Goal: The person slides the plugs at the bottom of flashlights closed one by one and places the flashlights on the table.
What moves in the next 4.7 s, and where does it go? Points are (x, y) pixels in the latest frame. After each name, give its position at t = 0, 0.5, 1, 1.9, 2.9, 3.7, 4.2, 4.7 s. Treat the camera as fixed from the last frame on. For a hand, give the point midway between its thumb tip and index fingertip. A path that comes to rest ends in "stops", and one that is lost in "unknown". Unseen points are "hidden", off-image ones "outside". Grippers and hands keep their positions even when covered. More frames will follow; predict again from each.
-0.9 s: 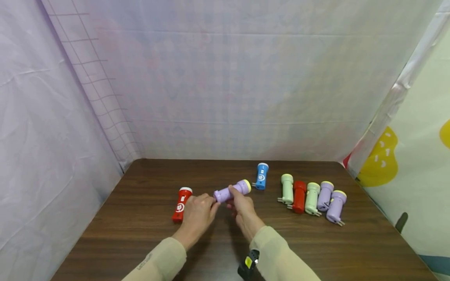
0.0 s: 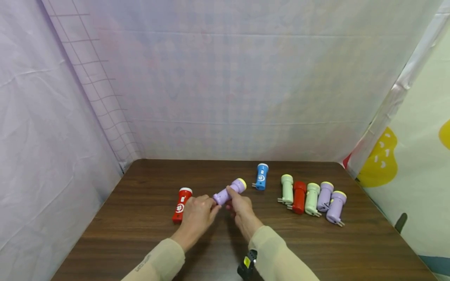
purple flashlight with yellow rim: (231, 192) (229, 190) (227, 195) (216, 202) (201, 208) (196, 207) stops
left hand: (216, 205) (214, 204) (201, 200) (179, 203) stops
right hand: (225, 190) (224, 189) (222, 194) (214, 202) (200, 209) (195, 206) (198, 207) (200, 207)

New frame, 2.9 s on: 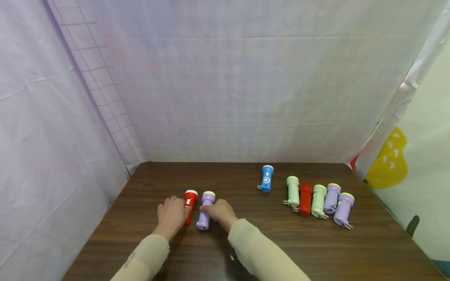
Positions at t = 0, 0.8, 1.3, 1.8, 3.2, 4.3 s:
right hand: (205, 211) (200, 208) (203, 209) (205, 210) (266, 179) (266, 182)

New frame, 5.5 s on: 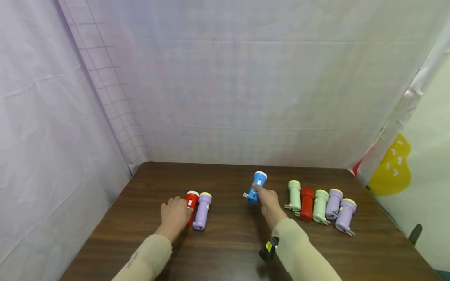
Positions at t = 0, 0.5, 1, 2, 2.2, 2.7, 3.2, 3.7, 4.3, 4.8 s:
blue flashlight: (257, 187) (253, 196) (251, 197) (244, 197) (243, 197) (241, 196) (239, 196) stops
left hand: (187, 208) (187, 208) (189, 207) (211, 204) (215, 204) (222, 206) stops
right hand: (254, 187) (249, 195) (247, 196) (239, 195) (238, 195) (236, 194) (232, 194) stops

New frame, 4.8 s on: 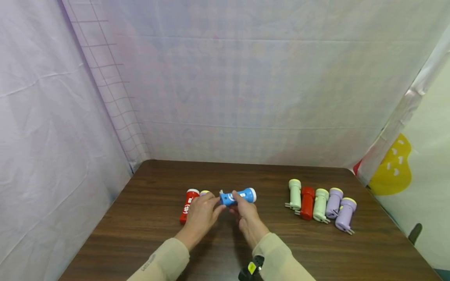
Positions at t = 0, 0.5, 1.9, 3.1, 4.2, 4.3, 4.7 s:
blue flashlight: (238, 197) (238, 197) (237, 197) (234, 203) (219, 208) stops
left hand: (222, 203) (222, 204) (221, 208) (192, 204) stops
right hand: (232, 195) (231, 194) (230, 195) (230, 204) (217, 209) stops

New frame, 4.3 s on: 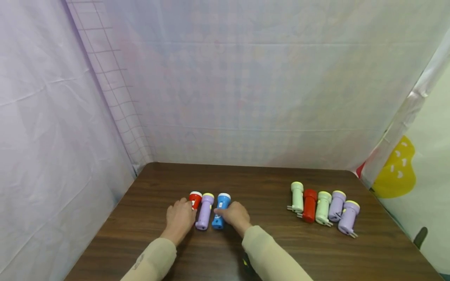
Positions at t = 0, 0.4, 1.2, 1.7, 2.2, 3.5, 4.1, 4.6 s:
left hand: (192, 209) (192, 209) (192, 209) (193, 209) (192, 209) (208, 212) stops
right hand: (219, 212) (219, 212) (218, 211) (218, 213) (219, 213) (292, 187) (303, 189) (321, 189)

